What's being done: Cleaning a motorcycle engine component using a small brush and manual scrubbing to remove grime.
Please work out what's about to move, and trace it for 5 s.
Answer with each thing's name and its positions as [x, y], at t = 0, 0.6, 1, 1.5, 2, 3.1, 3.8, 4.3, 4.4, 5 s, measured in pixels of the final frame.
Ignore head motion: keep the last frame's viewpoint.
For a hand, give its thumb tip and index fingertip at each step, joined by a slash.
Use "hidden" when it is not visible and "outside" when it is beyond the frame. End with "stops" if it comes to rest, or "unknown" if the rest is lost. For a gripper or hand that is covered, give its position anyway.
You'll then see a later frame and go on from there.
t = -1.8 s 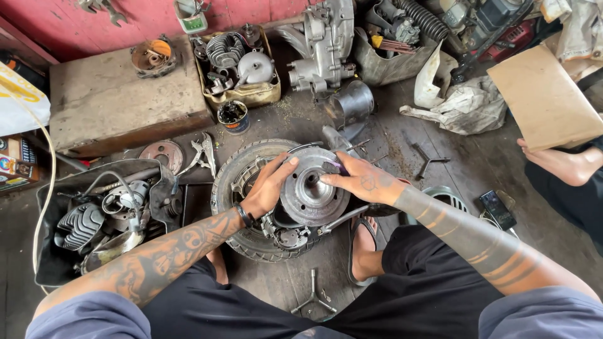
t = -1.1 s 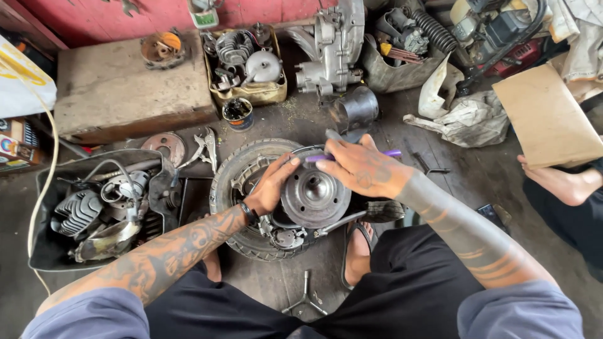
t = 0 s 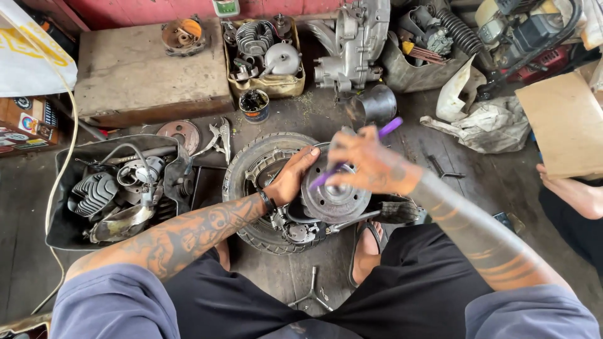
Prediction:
purple toothbrush: [357, 153] [352, 162] [365, 144] [358, 153] [350, 148] [353, 145] [331, 171] [350, 134] [350, 140] [354, 136]
round metal flywheel: [335, 186] [335, 183] [334, 184] [328, 186] [323, 187] stops
left hand: [324, 150]/[333, 160] [320, 150]/[331, 159] [327, 147]/[336, 157] [318, 149]/[326, 152] [308, 150]/[316, 153] [313, 148]/[326, 157] [308, 151]/[315, 167] [312, 148]/[320, 162] [308, 149]/[314, 163] [306, 152]/[312, 167]
right hand: [328, 182]/[335, 169] [322, 190]/[330, 176] [326, 172]/[335, 161] [322, 180]/[328, 169] [314, 174]/[321, 163] [315, 177]/[321, 166] [303, 198]/[309, 185] [316, 167]/[321, 155] stops

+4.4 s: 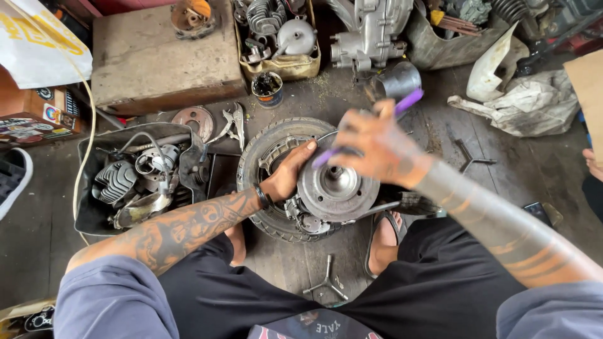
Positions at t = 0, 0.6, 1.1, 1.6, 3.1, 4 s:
purple toothbrush: [368, 129] [373, 124] [343, 173] [375, 127] [346, 160] [377, 114]
left hand: [321, 139]/[328, 154] [320, 142]/[326, 158] [331, 140]/[343, 146] [325, 140]/[339, 143] [320, 143]/[341, 144] [326, 139]/[340, 137]
right hand: [328, 165]/[334, 151] [327, 162]/[338, 149] [309, 196]/[323, 185] [326, 164]/[341, 152] [314, 189]/[323, 178] [331, 152]/[343, 141]

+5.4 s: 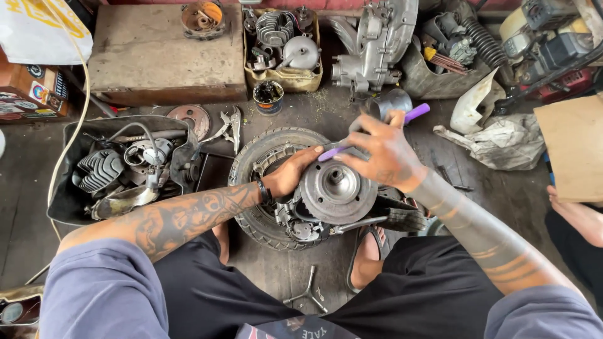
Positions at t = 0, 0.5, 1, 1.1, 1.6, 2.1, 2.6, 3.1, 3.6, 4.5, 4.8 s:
purple toothbrush: [373, 133] [346, 169] [377, 133] [370, 146] [367, 141] [364, 155] [379, 136] [354, 161] [379, 134] [356, 160] [350, 164]
right hand: [331, 164]/[341, 155] [314, 193]/[325, 185] [335, 162]/[346, 153] [330, 171]/[341, 162] [330, 163]/[342, 155] [326, 175]/[338, 167] [339, 161]/[349, 152] [319, 183]/[333, 176] [336, 161]/[348, 152] [321, 180]/[334, 172] [318, 184]/[330, 177]

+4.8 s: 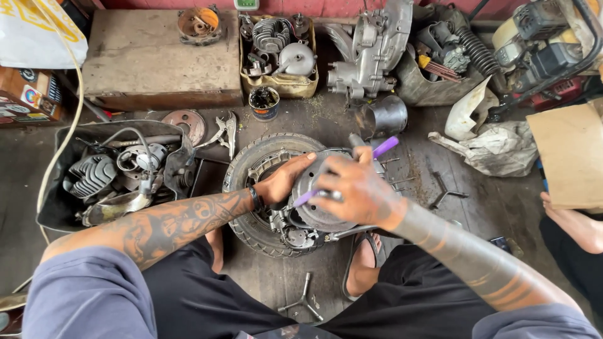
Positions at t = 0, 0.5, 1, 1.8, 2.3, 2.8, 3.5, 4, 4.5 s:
purple toothbrush: [345, 172] [373, 149] [348, 175] [374, 146] [350, 172] [374, 144] [376, 140] [352, 167] [377, 139]
right hand: [313, 193]/[325, 185] [325, 174]/[338, 166] [313, 195]/[326, 186] [330, 171]/[340, 162] [315, 193]/[329, 184] [331, 169]/[344, 162] [334, 165]/[343, 157] [318, 192]/[326, 180] [337, 162]/[350, 155]

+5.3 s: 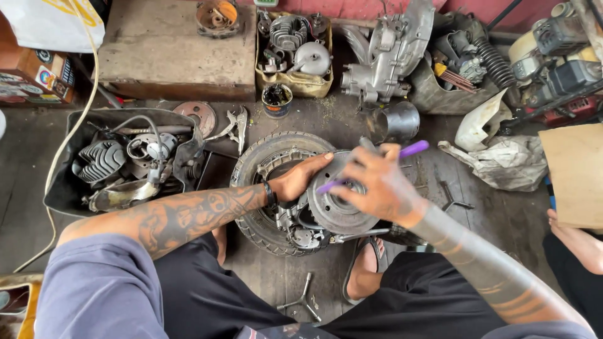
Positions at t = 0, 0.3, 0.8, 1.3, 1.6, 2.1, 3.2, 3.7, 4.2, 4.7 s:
purple toothbrush: [373, 168] [381, 163] [388, 153] [381, 165] [385, 158] [376, 161] [395, 148] [372, 172] [388, 153] [373, 173]
right hand: [334, 186]/[346, 175] [336, 185]/[353, 177] [345, 168]/[360, 165] [335, 184]/[351, 176] [337, 179]/[353, 171] [334, 178]/[349, 170] [348, 163]/[362, 158] [335, 187]/[349, 177] [346, 168]/[359, 163] [332, 194]/[345, 186]

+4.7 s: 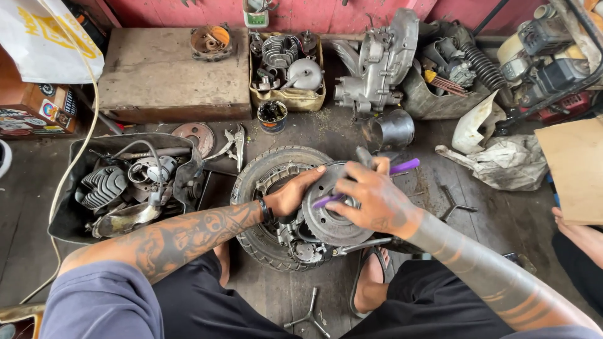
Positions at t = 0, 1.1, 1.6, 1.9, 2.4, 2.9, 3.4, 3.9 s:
purple toothbrush: [366, 184] [361, 184] [389, 157] [396, 165] [391, 177] [402, 167] [391, 183] [399, 180]
right hand: [326, 207]/[340, 197] [325, 203]/[341, 193] [342, 174]/[357, 170] [357, 180]/[370, 179] [355, 198]/[368, 193] [358, 192]/[374, 184] [355, 200]/[369, 192] [355, 197]/[371, 189]

